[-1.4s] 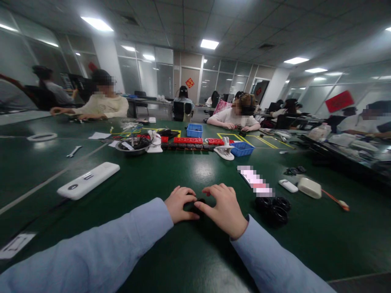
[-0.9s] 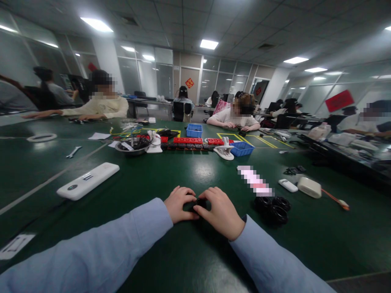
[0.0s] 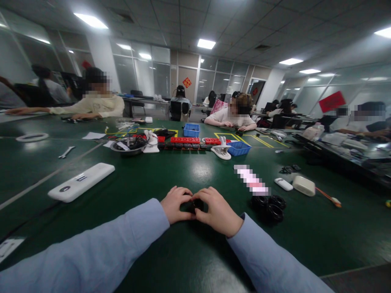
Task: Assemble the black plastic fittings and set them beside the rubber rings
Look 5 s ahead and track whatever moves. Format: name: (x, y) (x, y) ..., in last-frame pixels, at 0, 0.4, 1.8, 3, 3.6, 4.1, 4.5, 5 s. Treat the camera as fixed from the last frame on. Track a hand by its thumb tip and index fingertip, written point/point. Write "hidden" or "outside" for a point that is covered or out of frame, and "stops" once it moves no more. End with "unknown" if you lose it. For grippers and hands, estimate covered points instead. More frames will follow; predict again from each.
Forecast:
right hand: (196, 211)/(191, 202) (202, 212)/(189, 210) (193, 208)/(195, 201) (198, 212)/(188, 208) (201, 207)/(190, 217) (193, 206)/(192, 195) (188, 213)/(192, 197) (191, 209)/(194, 201)

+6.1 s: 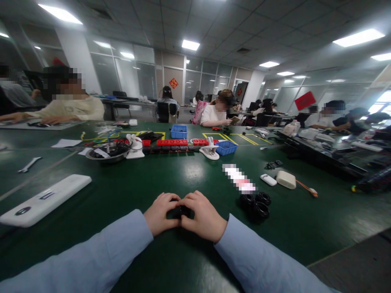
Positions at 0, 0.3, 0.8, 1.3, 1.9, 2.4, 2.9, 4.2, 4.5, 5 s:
right hand: (182, 217)/(176, 209) (184, 218)/(174, 215) (183, 217)/(179, 230) (187, 213)/(179, 213) (178, 217)/(182, 206) (178, 217)/(182, 207) (183, 220)/(174, 212) (179, 213)/(183, 201) (181, 218)/(181, 208) (181, 216)/(181, 208)

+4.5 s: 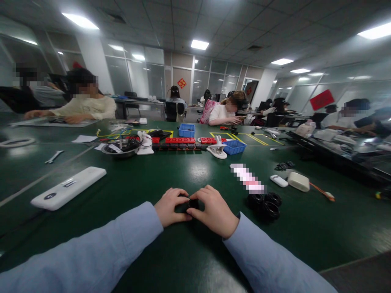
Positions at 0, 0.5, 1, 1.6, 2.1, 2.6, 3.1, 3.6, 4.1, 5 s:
right hand: (189, 211)/(190, 202) (190, 210)/(190, 202) (192, 212)/(184, 205) (190, 212)/(187, 217) (191, 215)/(186, 224) (186, 210)/(190, 195) (188, 210)/(191, 201) (189, 210)/(190, 202) (191, 213)/(184, 208) (193, 209)/(185, 221)

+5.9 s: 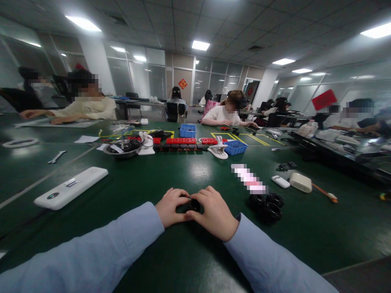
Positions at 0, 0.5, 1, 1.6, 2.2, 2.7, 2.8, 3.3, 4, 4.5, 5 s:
left hand: (192, 218)/(193, 205) (192, 217)/(193, 205) (190, 217)/(192, 205) (191, 220)/(188, 212) (190, 220)/(191, 207) (192, 221)/(192, 206) (192, 220)/(192, 206) (191, 219)/(192, 206) (191, 219)/(193, 205) (192, 219)/(189, 212) (189, 219)/(192, 206)
right hand: (188, 211)/(190, 200) (189, 211)/(189, 202) (193, 212)/(186, 204) (195, 214)/(185, 217) (194, 211)/(189, 222) (189, 207)/(191, 197) (189, 210)/(192, 200) (189, 211)/(193, 202) (195, 213)/(187, 206) (196, 212)/(188, 221) (194, 214)/(192, 231)

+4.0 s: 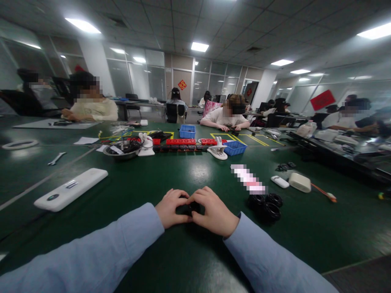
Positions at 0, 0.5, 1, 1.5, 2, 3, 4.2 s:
right hand: (194, 213)/(187, 207) (196, 212)/(187, 221) (194, 215)/(191, 231) (192, 205)/(194, 196) (189, 213)/(191, 203) (195, 213)/(185, 205) (197, 210)/(185, 219)

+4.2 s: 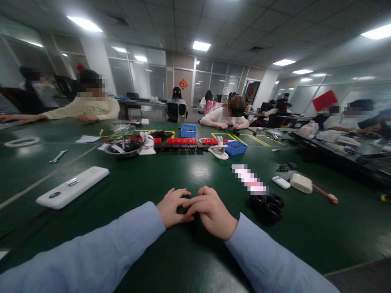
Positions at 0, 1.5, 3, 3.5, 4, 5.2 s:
right hand: (198, 210)/(186, 218) (191, 213)/(193, 202) (192, 213)/(191, 225) (197, 204)/(194, 195) (191, 212)/(194, 202) (200, 213)/(187, 213)

